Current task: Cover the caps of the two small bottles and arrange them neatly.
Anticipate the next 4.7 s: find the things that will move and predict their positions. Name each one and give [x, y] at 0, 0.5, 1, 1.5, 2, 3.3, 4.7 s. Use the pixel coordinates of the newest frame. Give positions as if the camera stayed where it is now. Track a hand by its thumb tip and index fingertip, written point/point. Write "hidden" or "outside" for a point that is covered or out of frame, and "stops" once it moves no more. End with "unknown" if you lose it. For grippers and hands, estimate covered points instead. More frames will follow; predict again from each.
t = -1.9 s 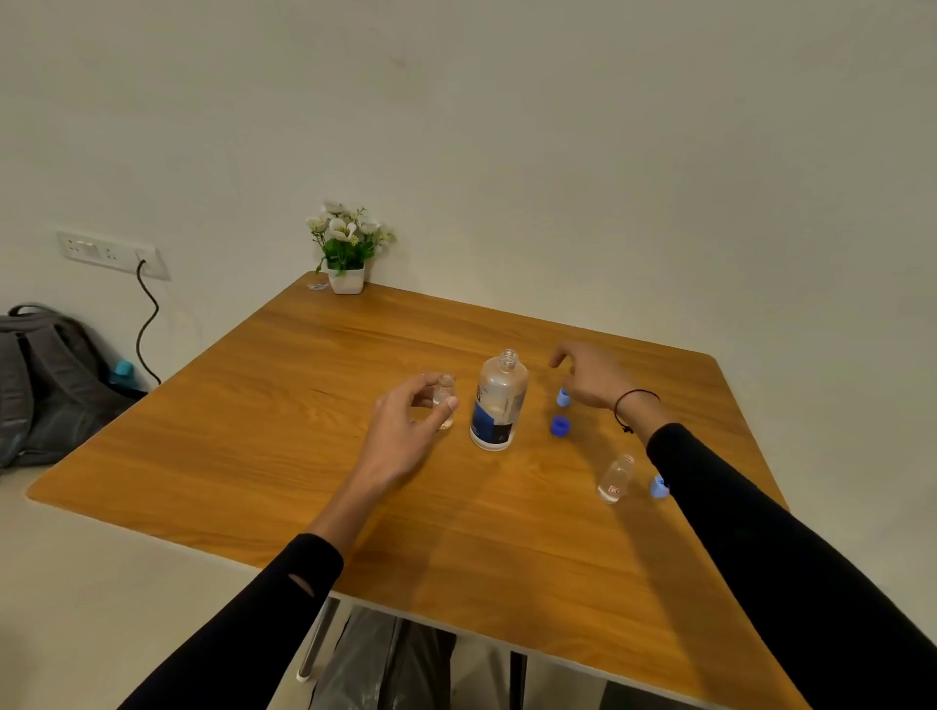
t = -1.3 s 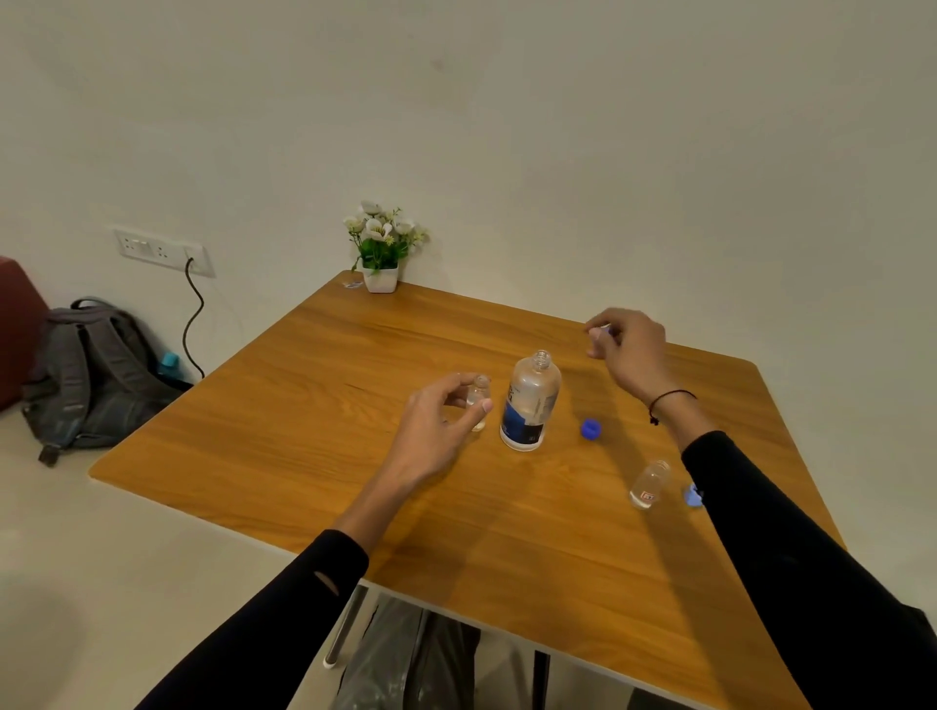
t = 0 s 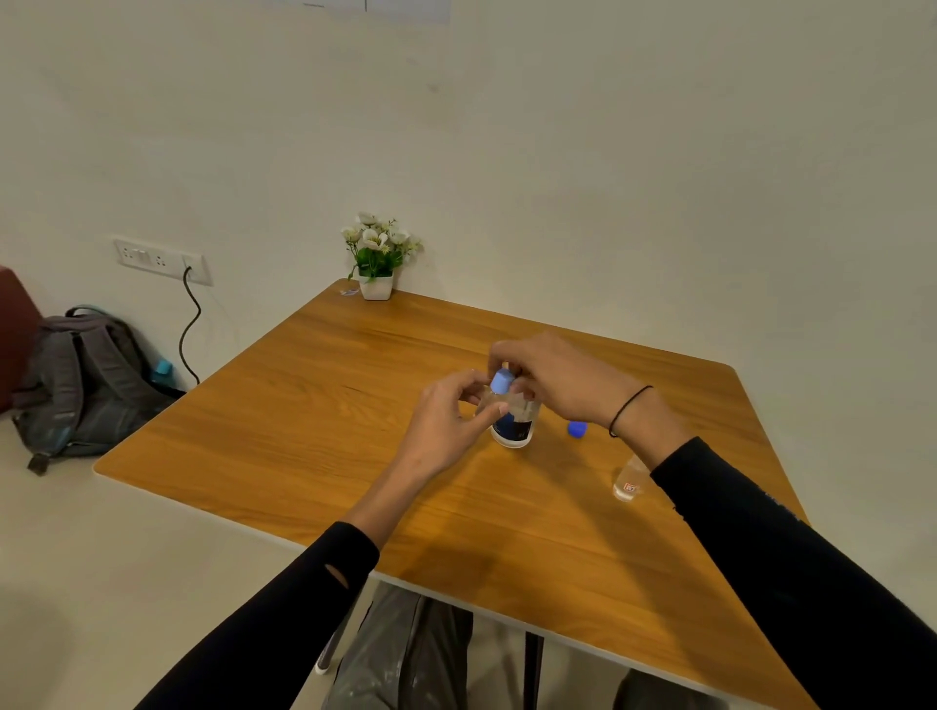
small clear bottle: [490, 403] [498, 406] [529, 413] [651, 399] [671, 427] hidden hidden
light blue cap: [501, 381] [509, 385] [535, 389] [664, 371] [680, 403] [690, 408] [690, 408]
light blue cap: [673, 489] [673, 489] [673, 489] [673, 489] [673, 489] [653, 458] [653, 461]
left hand: [505, 403]/[499, 385] [516, 405]/[508, 386] [542, 415]/[534, 401] [652, 398]/[646, 367] [605, 422]/[627, 406] [649, 492]/[650, 481] [648, 496]/[651, 479]
right hand: [508, 383]/[498, 378] [503, 392]/[507, 368] [547, 383]/[540, 390] [660, 374]/[663, 366] [670, 408]/[681, 394] [655, 466]/[653, 464] [654, 468]/[655, 457]

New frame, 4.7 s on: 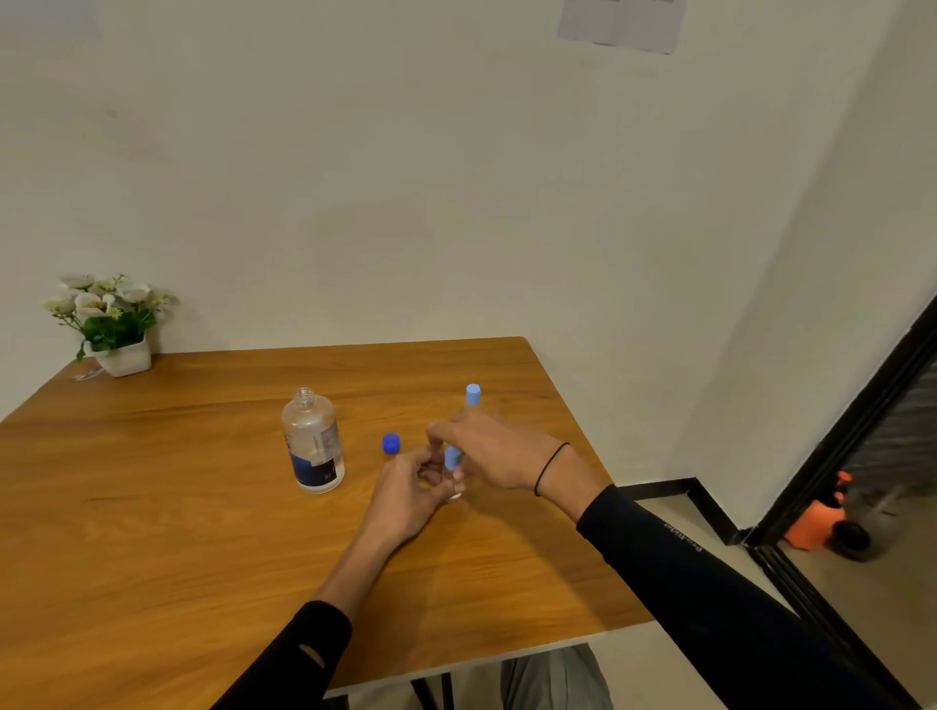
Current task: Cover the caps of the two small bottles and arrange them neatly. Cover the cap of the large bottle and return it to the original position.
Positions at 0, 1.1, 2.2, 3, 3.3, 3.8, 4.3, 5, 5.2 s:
small clear bottle: hidden [468, 397] [469, 328] stops
small clear bottle: [454, 482] [444, 402] [454, 327] stops
light blue cap: [473, 394] [470, 377] [470, 312] stops
light blue cap: [452, 455] [445, 380] [455, 311] stops
dark blue cap: [391, 444] [391, 444] hidden hidden [387, 431] [310, 384] [302, 386] stops
left hand: [462, 488]/[458, 471] [451, 403]/[444, 390] [463, 342]/[449, 346] [398, 425]/[388, 421] [303, 435]/[280, 438] [339, 427]/[291, 392] stops
right hand: [452, 463]/[451, 452] [468, 412]/[478, 399] [460, 345]/[481, 336] [379, 452]/[366, 428] [382, 436]/[376, 428] [305, 396]/[307, 380] [279, 400]/[315, 380] [292, 393]/[304, 390] [289, 410]/[283, 386]

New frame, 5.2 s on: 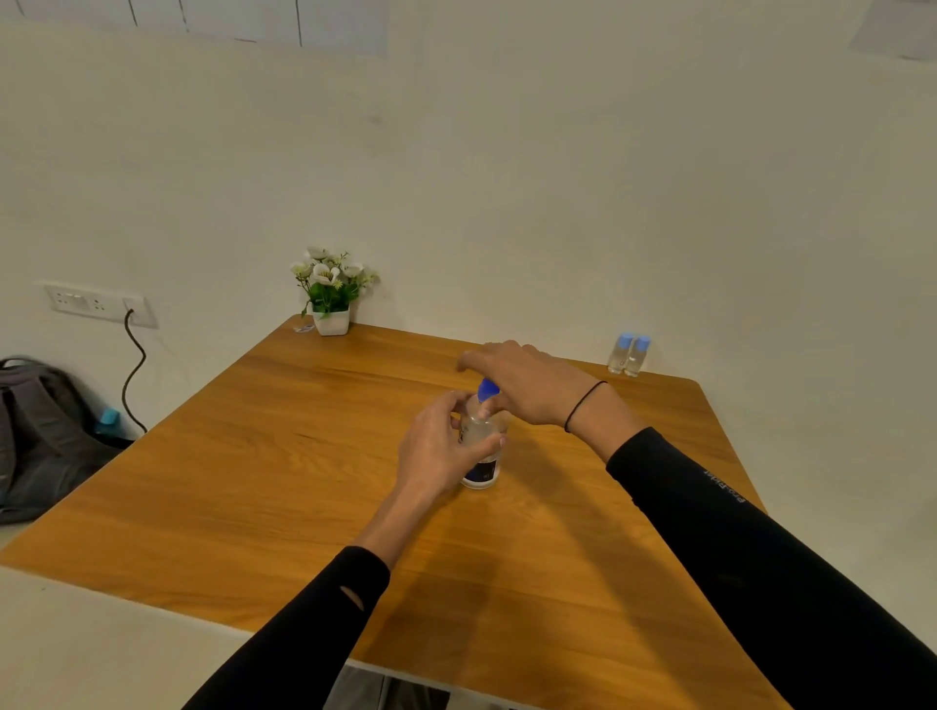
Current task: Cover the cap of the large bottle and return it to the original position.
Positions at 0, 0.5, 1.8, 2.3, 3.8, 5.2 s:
right hand: [475, 405]/[473, 381] [489, 395]/[476, 389] [493, 397]/[485, 389] [465, 402]/[502, 377] [480, 392]/[502, 384] [497, 386]/[500, 383]

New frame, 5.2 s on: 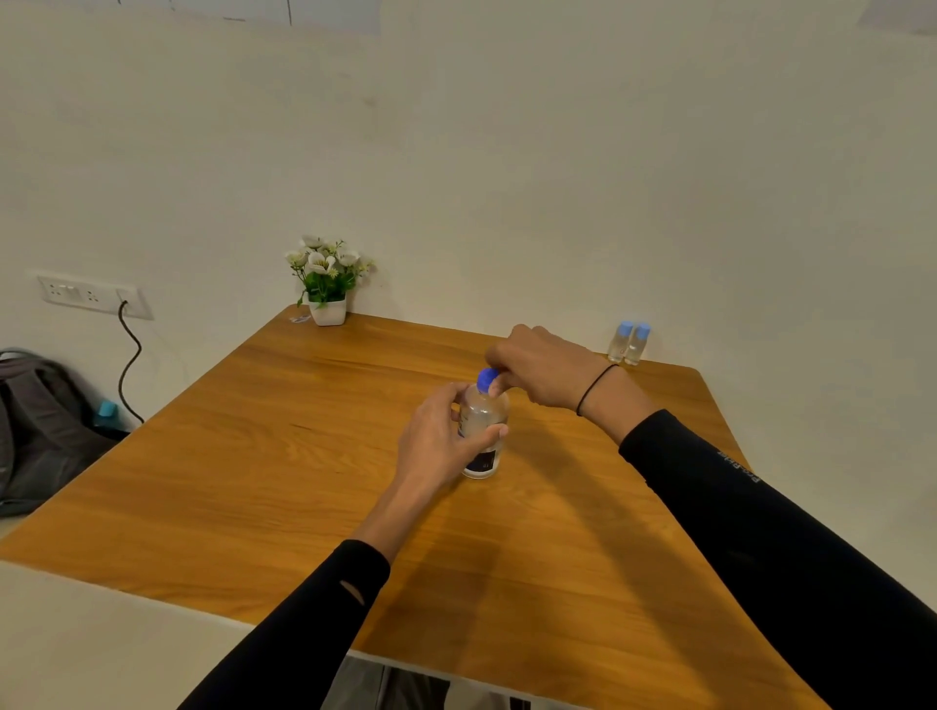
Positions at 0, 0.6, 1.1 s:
large clear bottle with blue label: [482, 430] [477, 426] [406, 346]
dark blue cap: [488, 379] [481, 375] [405, 301]
left hand: [506, 422]/[470, 383] [499, 416]/[464, 376] [420, 338]/[398, 309]
right hand: [495, 375]/[498, 372] [472, 398]/[486, 324] [497, 421]/[499, 395]

